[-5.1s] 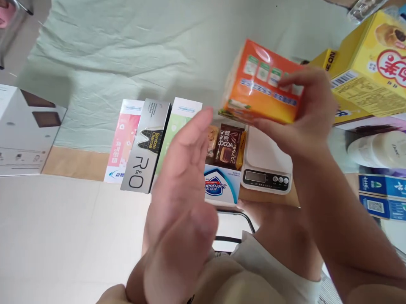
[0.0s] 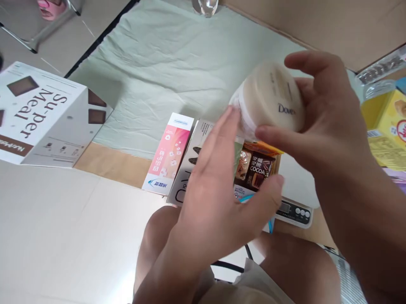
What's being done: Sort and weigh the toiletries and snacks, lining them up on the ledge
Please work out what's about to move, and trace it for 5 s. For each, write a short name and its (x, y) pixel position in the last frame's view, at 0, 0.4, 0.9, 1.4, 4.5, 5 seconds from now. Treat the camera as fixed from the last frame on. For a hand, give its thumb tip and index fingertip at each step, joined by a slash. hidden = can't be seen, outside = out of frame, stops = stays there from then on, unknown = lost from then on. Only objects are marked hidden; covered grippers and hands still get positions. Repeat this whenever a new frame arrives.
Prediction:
round cream Dove jar: (270, 103) (239, 90) (229, 107) stops
blue Yunnan Baiyao toothpaste box: hidden hidden hidden hidden outside (379, 223)
left hand: (269, 170)/(240, 109) (240, 160)/(235, 141) (237, 163)/(237, 148) (238, 162)/(241, 150) outside (359, 271)/(382, 273)
right hand: (251, 134)/(275, 67) (233, 111)/(233, 73) (224, 123)/(218, 97) (241, 95)/(239, 85) unknown

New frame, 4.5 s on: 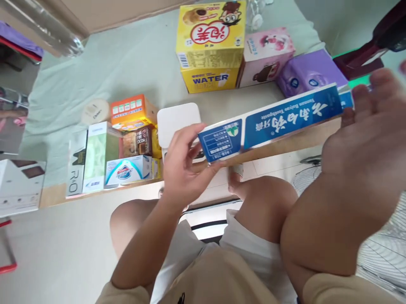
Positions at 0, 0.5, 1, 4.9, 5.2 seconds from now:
blue Yunnan Baiyao toothpaste box: (271, 125) (196, 135) (183, 139) (59, 169) (59, 169)
left hand: (227, 166)/(205, 127) (197, 179)/(169, 174) (184, 170)/(165, 161) (87, 214)/(117, 203) (271, 159)/(271, 155)

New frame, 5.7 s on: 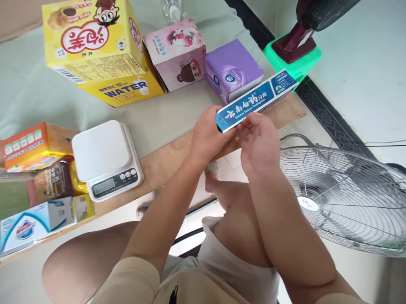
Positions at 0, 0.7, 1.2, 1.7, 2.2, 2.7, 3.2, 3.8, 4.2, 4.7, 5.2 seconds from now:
blue Yunnan Baiyao toothpaste box: (255, 101) (87, 162) (76, 162) (92, 159) (79, 166) outside outside outside outside outside outside
left hand: (236, 128)/(227, 113) (115, 222)/(59, 227) (115, 213)/(71, 199) (91, 225)/(51, 207) (97, 221)/(42, 206) outside outside outside outside outside outside
right hand: (251, 113)/(247, 120) (71, 202)/(84, 117) (69, 184)/(52, 146) (99, 158)/(97, 145) (74, 206)/(77, 160) unknown

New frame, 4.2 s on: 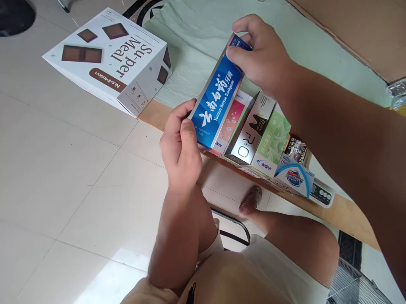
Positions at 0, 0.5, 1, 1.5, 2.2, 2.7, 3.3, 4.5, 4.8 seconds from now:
blue Yunnan Baiyao toothpaste box: (218, 93) (215, 94) (234, 96) (240, 109) (238, 107) (240, 106) (238, 96) stops
yellow cream puff snack box: outside outside outside outside outside outside outside outside (375, 163)
left hand: (186, 115)/(195, 105) (183, 110)/(194, 106) (213, 122)/(222, 114) (244, 153)/(247, 133) (233, 151)/(238, 129) (231, 151)/(239, 130) (384, 205)/(366, 195) outside (365, 186)/(376, 154)
right hand: (229, 49)/(234, 31) (219, 55)/(225, 40) (233, 56)/(236, 39) (250, 72)/(251, 54) (284, 159)/(280, 142) (272, 162)/(273, 139) outside outside outside/(387, 174)

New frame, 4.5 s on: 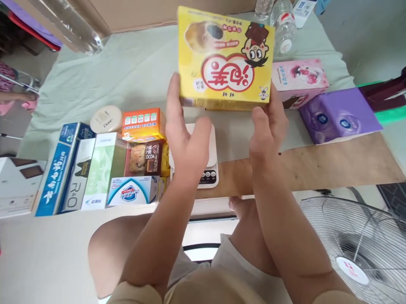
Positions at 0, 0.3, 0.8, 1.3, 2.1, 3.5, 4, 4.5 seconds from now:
yellow cream puff snack box: (225, 61) (203, 137) (199, 140) (190, 121) (84, 136) (59, 147) stops
yellow WATER box: (239, 88) (239, 88) (239, 88) (239, 88) (239, 88) (239, 88) (233, 83) (216, 65)
left hand: (199, 119)/(183, 76) (183, 178)/(162, 148) (186, 170)/(162, 147) (140, 189)/(129, 145) outside/(21, 177) (178, 146)/(178, 127) (220, 81)/(213, 82) (179, 70)/(185, 61)
right hand: (253, 114)/(264, 74) (239, 135)/(232, 135) (236, 132)/(234, 138) (216, 136)/(226, 136) (84, 137)/(97, 116) (250, 115)/(251, 116) (246, 107)/(257, 98) (248, 105)/(252, 100)

